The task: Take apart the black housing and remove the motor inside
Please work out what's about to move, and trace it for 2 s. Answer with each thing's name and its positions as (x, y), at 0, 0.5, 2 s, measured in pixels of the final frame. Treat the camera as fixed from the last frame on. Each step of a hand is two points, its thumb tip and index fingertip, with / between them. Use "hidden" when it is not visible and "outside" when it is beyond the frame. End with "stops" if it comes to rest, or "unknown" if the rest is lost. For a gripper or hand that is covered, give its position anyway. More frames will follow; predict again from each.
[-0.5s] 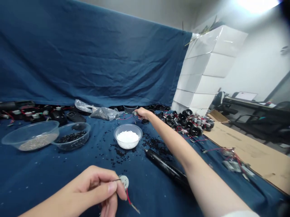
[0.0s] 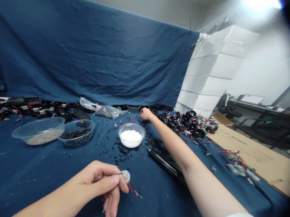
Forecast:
silver motor with long red wires: (141, 112) (146, 122) hidden
small round motor with short red wire and circuit board: (126, 176) (123, 168) (121, 164)
left hand: (123, 173)/(125, 192) (122, 168)/(123, 186) (119, 163)/(122, 177)
right hand: (138, 115)/(139, 115) (145, 124)/(147, 123) (137, 121)/(139, 118)

